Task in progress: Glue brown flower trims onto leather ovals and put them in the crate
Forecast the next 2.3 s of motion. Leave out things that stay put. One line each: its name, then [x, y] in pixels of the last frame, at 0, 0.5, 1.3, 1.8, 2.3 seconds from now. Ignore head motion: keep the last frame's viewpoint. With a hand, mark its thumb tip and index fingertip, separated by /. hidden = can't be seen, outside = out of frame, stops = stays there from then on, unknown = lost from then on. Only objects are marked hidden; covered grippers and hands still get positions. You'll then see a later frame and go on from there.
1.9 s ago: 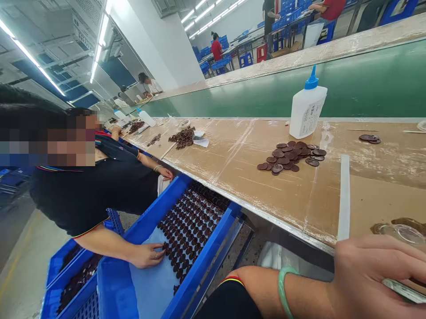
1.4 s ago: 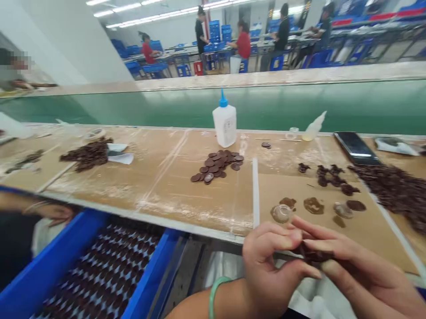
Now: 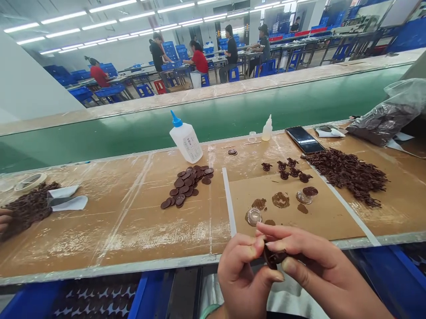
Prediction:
brown leather oval: [268, 255] [267, 253] [271, 252] [272, 252] [275, 244]
brown flower trim: [276, 257] [276, 255] [282, 253] [282, 252] [286, 242]
left hand: [287, 284]/[269, 254] [287, 282]/[269, 252] [290, 279]/[271, 250] [291, 276]/[272, 252] [289, 265]/[273, 235]
right hand: [281, 267]/[272, 256] [282, 262]/[272, 254] [285, 262]/[276, 254] [285, 260]/[277, 251] [288, 246]/[281, 241]

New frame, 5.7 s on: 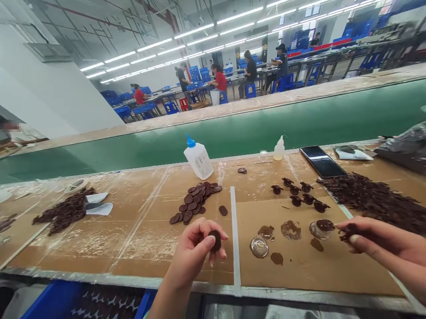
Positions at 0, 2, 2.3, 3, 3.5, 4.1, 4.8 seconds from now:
brown leather oval: [214, 241] hidden outside [228, 291] [226, 285] stops

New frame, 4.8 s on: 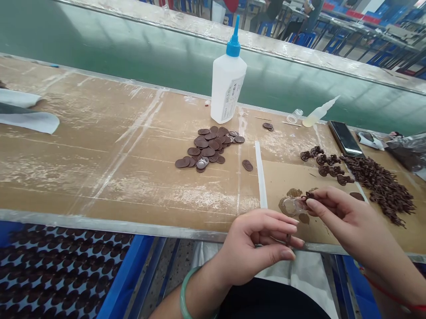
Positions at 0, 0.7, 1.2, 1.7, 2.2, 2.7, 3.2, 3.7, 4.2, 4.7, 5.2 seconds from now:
brown leather oval: [288, 240] [289, 238] [288, 237] [287, 232] [286, 230] [283, 226] [325, 252] [357, 262] [356, 261] [358, 260] [352, 255]
brown flower trim: [309, 197] [308, 197] [309, 197] [308, 195] [306, 195] [314, 192] [343, 240] [370, 260] [375, 262] [372, 261] [367, 256]
left hand: [301, 261]/[298, 234] [301, 258]/[296, 233] [303, 258]/[298, 233] [301, 258]/[293, 223] [301, 256]/[289, 222] [297, 250]/[285, 218] [338, 278]/[319, 238] [374, 296]/[348, 248] [378, 298]/[348, 247] [381, 295]/[355, 252] [372, 289]/[346, 252]
right hand: [308, 201]/[308, 203] [308, 202]/[308, 205] [307, 202]/[307, 205] [306, 197]/[303, 200] [303, 198]/[303, 203] [311, 196]/[306, 194] [344, 250]/[321, 229] [365, 268]/[354, 262] [373, 268]/[360, 257] [371, 271]/[368, 267] [374, 263]/[361, 268]

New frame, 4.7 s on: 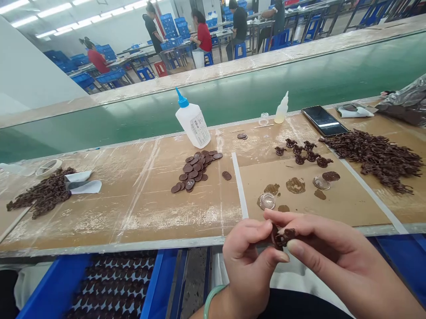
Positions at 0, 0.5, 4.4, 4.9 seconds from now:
brown leather oval: [276, 237] [274, 235] [290, 224] [286, 226]
left hand: [290, 262]/[274, 231] [285, 258]/[270, 233] [300, 248]/[283, 226] [297, 251]/[279, 228]

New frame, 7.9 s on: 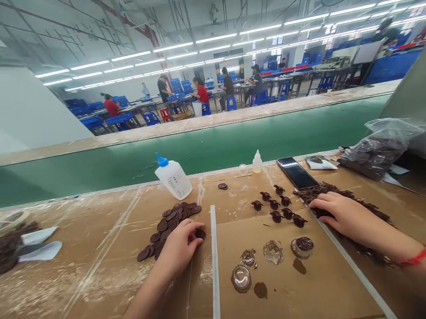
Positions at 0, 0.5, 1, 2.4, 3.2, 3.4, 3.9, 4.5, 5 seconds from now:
brown leather oval: [200, 234] [199, 243] [195, 243] outside outside outside outside outside outside
brown flower trim: hidden hidden hidden [265, 300] [287, 298] [275, 283] [263, 268] [253, 270] [254, 272]
left hand: [199, 239]/[206, 233] [202, 247]/[198, 246] [197, 238]/[191, 248] outside/[249, 305] outside outside outside/[216, 317] outside outside
right hand: [323, 214]/[312, 213] [321, 216]/[320, 224] unknown

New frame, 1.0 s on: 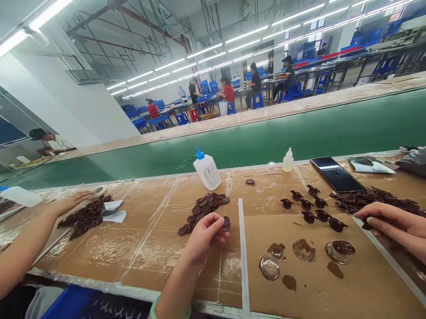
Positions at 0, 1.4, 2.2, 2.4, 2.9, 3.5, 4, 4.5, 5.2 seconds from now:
brown leather oval: [226, 223] [267, 296] outside outside [251, 293] [242, 295] stops
brown flower trim: hidden [295, 275] [317, 285] [304, 270] [290, 256] [280, 256] stops
left hand: [228, 218]/[222, 227] [265, 304]/[277, 279] outside outside [253, 315]/[247, 281] outside/[240, 282] outside/[243, 285] outside/[245, 286] outside/[242, 283]

